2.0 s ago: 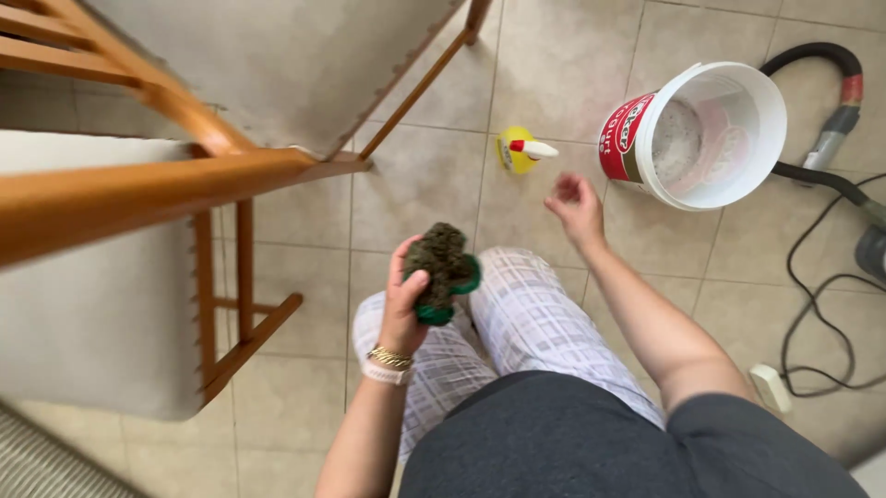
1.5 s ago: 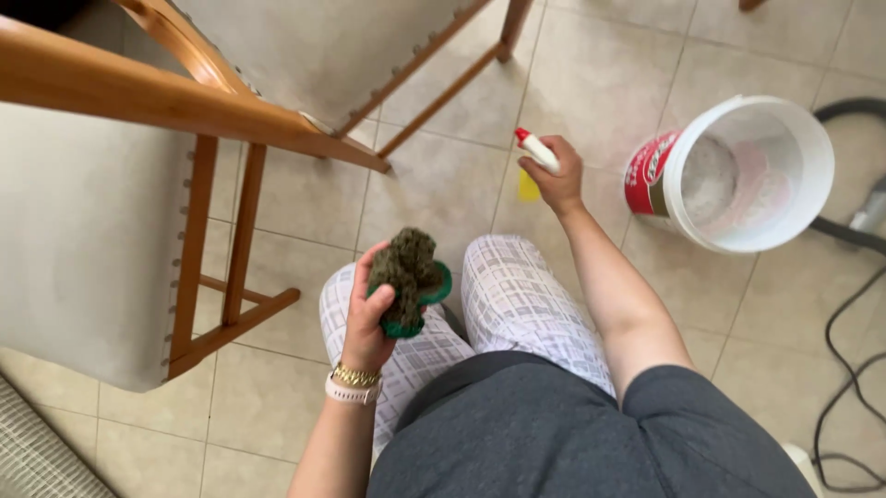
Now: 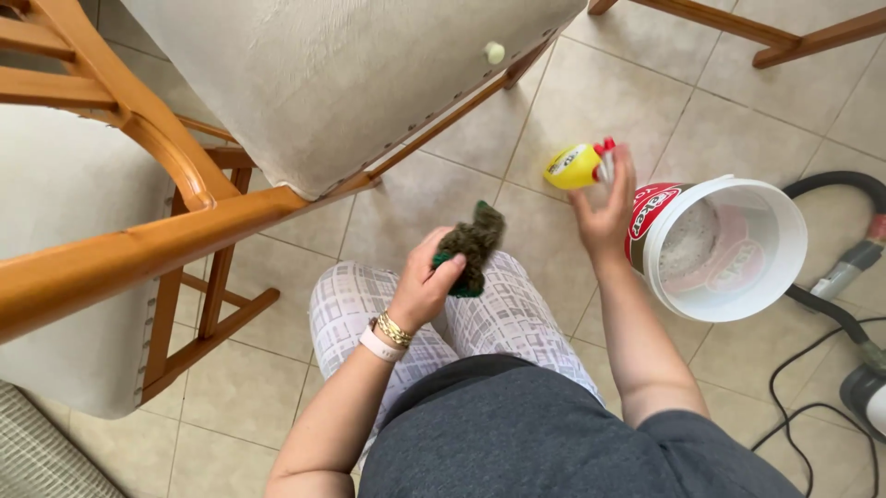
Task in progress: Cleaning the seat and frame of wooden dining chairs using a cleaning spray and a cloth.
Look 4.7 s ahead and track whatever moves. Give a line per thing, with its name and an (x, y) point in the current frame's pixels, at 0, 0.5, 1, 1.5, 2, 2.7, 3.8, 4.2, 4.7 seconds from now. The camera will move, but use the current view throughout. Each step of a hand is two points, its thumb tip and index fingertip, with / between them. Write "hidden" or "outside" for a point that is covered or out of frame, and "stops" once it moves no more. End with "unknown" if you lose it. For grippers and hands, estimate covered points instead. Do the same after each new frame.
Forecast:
green knitted cleaning cloth: (469, 248) (512, 240) (526, 249) (509, 119) (446, 91) (485, 96) (509, 99) (479, 99) (479, 73)
left hand: (458, 256)/(462, 229) (437, 224)/(447, 194) (518, 256)/(516, 231) (429, 69)/(424, 41) (422, 57)/(422, 5) (424, 52)/(426, 3) (412, 47)/outside stops
right hand: (565, 193)/(607, 149) (541, 252)/(548, 221) (547, 268)/(547, 246) (515, 96)/(530, 85) (458, 85)/(465, 68) (505, 37)/(505, 21) (464, 56)/(461, 57) (489, 42)/(490, 20) (493, 30)/(491, 16)

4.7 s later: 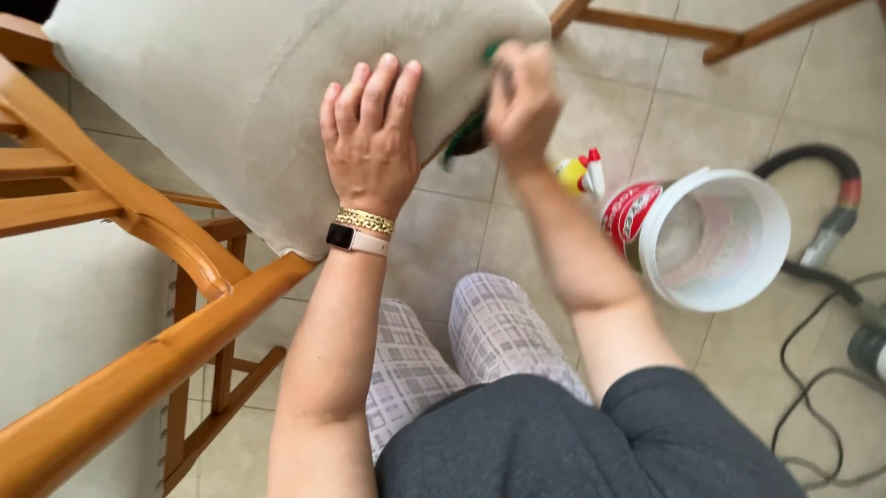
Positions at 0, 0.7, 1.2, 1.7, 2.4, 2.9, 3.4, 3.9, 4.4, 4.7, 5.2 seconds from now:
green knitted cleaning cloth: (473, 127) (481, 146) (485, 148) (493, 150) (435, 198) (523, 121) (501, 128) (531, 243) (511, 235) (536, 211) (444, 151)
left hand: (402, 116)/(413, 70) (401, 117)/(414, 67) (404, 121)/(416, 74) (406, 123)/(402, 72) (405, 121)/(397, 79) (407, 130)/(403, 94) (402, 129)/(399, 94) (456, 178)/(456, 134) (512, 235)/(501, 219) (458, 193)/(440, 172) (413, 133)/(411, 89)
right hand: (481, 88)/(478, 76) (471, 101)/(469, 88) (478, 109)/(472, 98) (431, 149)/(428, 131) (469, 108)/(462, 100) (532, 49)/(532, 40) (433, 140)/(429, 122) (553, 185)/(537, 181) (539, 253)/(525, 228) (578, 225)/(567, 173) (466, 129)/(464, 115)

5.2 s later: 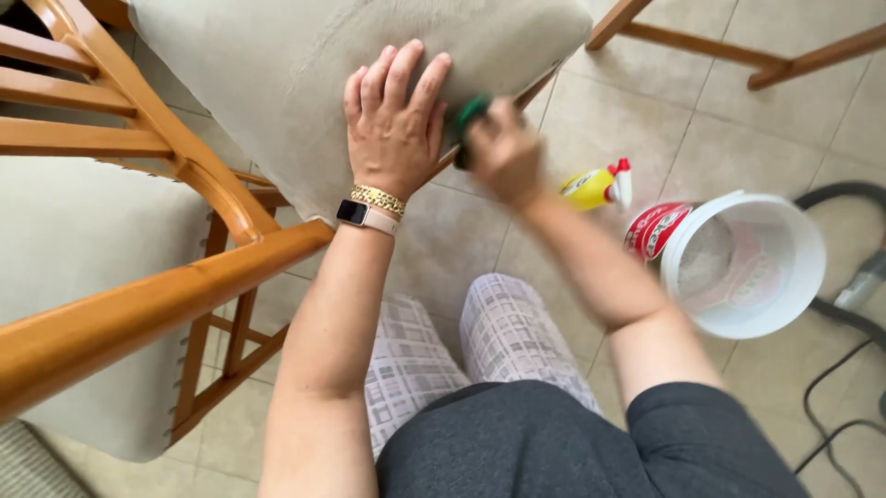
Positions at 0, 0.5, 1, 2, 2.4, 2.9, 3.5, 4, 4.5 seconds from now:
green knitted cleaning cloth: (471, 125) (482, 108) (469, 113) (503, 82) (527, 74) (574, 61) (490, 175) (441, 241) (461, 208)
wooden chair with cream seat: (346, 76) (346, 76) (346, 76) (346, 76) (346, 76) (346, 76) (346, 76) (346, 76) (395, 129)
left hand: (442, 100)/(444, 54) (439, 91)/(442, 43) (430, 89)/(438, 41) (423, 92)/(414, 34) (421, 87)/(415, 32) (418, 88)/(413, 39) (432, 87)/(424, 41) (441, 100)/(440, 66) (233, 276)/(203, 220)
right hand: (495, 104)/(494, 89) (527, 65)/(534, 52) (501, 87)/(499, 79) (473, 89)/(479, 73) (527, 45)/(542, 30) outside/(636, 5) (461, 121)/(463, 113) (407, 207)/(399, 197) (461, 230)/(452, 184)

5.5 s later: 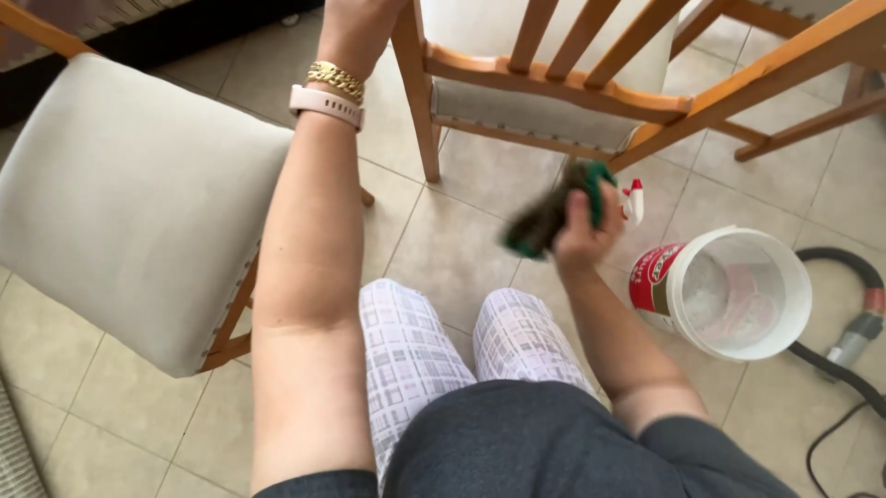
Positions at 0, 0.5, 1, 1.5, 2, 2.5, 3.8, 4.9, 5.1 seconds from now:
green knitted cleaning cloth: (556, 210) (429, 73) (494, 112) (518, 99) (585, 128) (598, 124) hidden hidden hidden
wooden chair with cream seat: hidden hidden (531, 55) (546, 50) (545, 47) (550, 44) (487, 69) (497, 114) (498, 119)
right hand: (576, 188)/(591, 176) (447, 84)/(449, 56) (517, 121)/(508, 105) (509, 125)/(542, 81) (578, 123)/(605, 101) (605, 136)/(637, 103) (671, 16)/(670, 11) (436, 220)/(439, 208) (479, 230)/(481, 223)

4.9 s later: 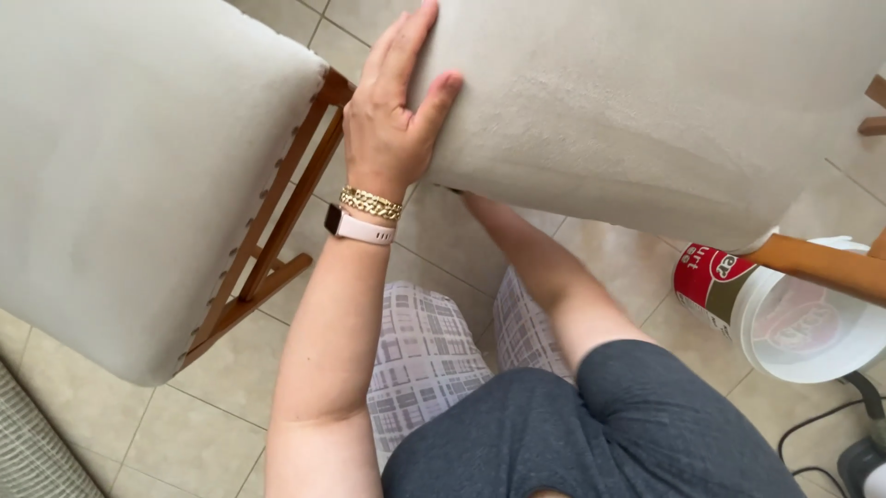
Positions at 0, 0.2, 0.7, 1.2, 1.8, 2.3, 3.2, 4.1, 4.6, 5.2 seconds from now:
green knitted cleaning cloth: hidden hidden (625, 258) (671, 102) (543, 252) (420, 16) (531, 163) (318, 211) (268, 274) (242, 369)
wooden chair with cream seat: (644, 90) (637, 93) (599, 93) (590, 28) outside outside outside outside outside outside
left hand: (463, 76)/(426, 7) (455, 72)/(425, 8) (411, 66)/(398, 20) (443, 131)/(426, 103) (534, 214)/(554, 213) (430, 20)/(422, 3) (533, 175)/(523, 169) (324, 222)/(325, 227) (293, 272)/(274, 278) (228, 370)/(172, 388)
right hand: (467, 164)/(472, 148) (517, 182)/(520, 172) (664, 252)/(674, 232) (701, 89)/(753, 54) (548, 260)/(535, 241) outside outside outside outside (854, 26)/(767, 5)

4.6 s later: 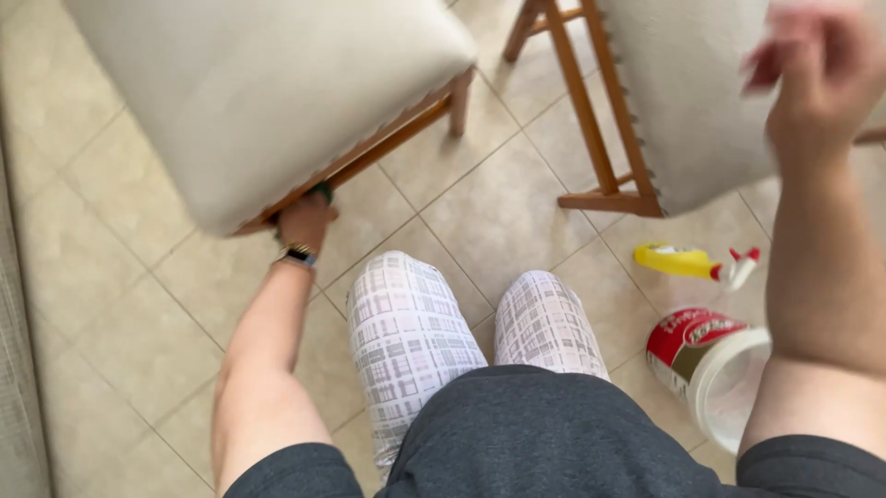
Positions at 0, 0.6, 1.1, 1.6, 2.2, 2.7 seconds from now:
green knitted cleaning cloth: (312, 198) (272, 259) (196, 197) (135, 59) outside (231, 40)
wooden chair with cream seat: (741, 83) (728, 53) (676, 73) outside outside outside
wooden chair with cream seat: (263, 76) (263, 76) outside outside outside outside
left hand: (334, 205)/(315, 203) (262, 253)/(207, 249) (175, 185)/(111, 158) (108, 67)/(10, 1) outside (207, 31)/outside
right hand: (798, 26)/(779, 37) (872, 132)/(808, 109) (787, 113)/(742, 84) outside outside outside

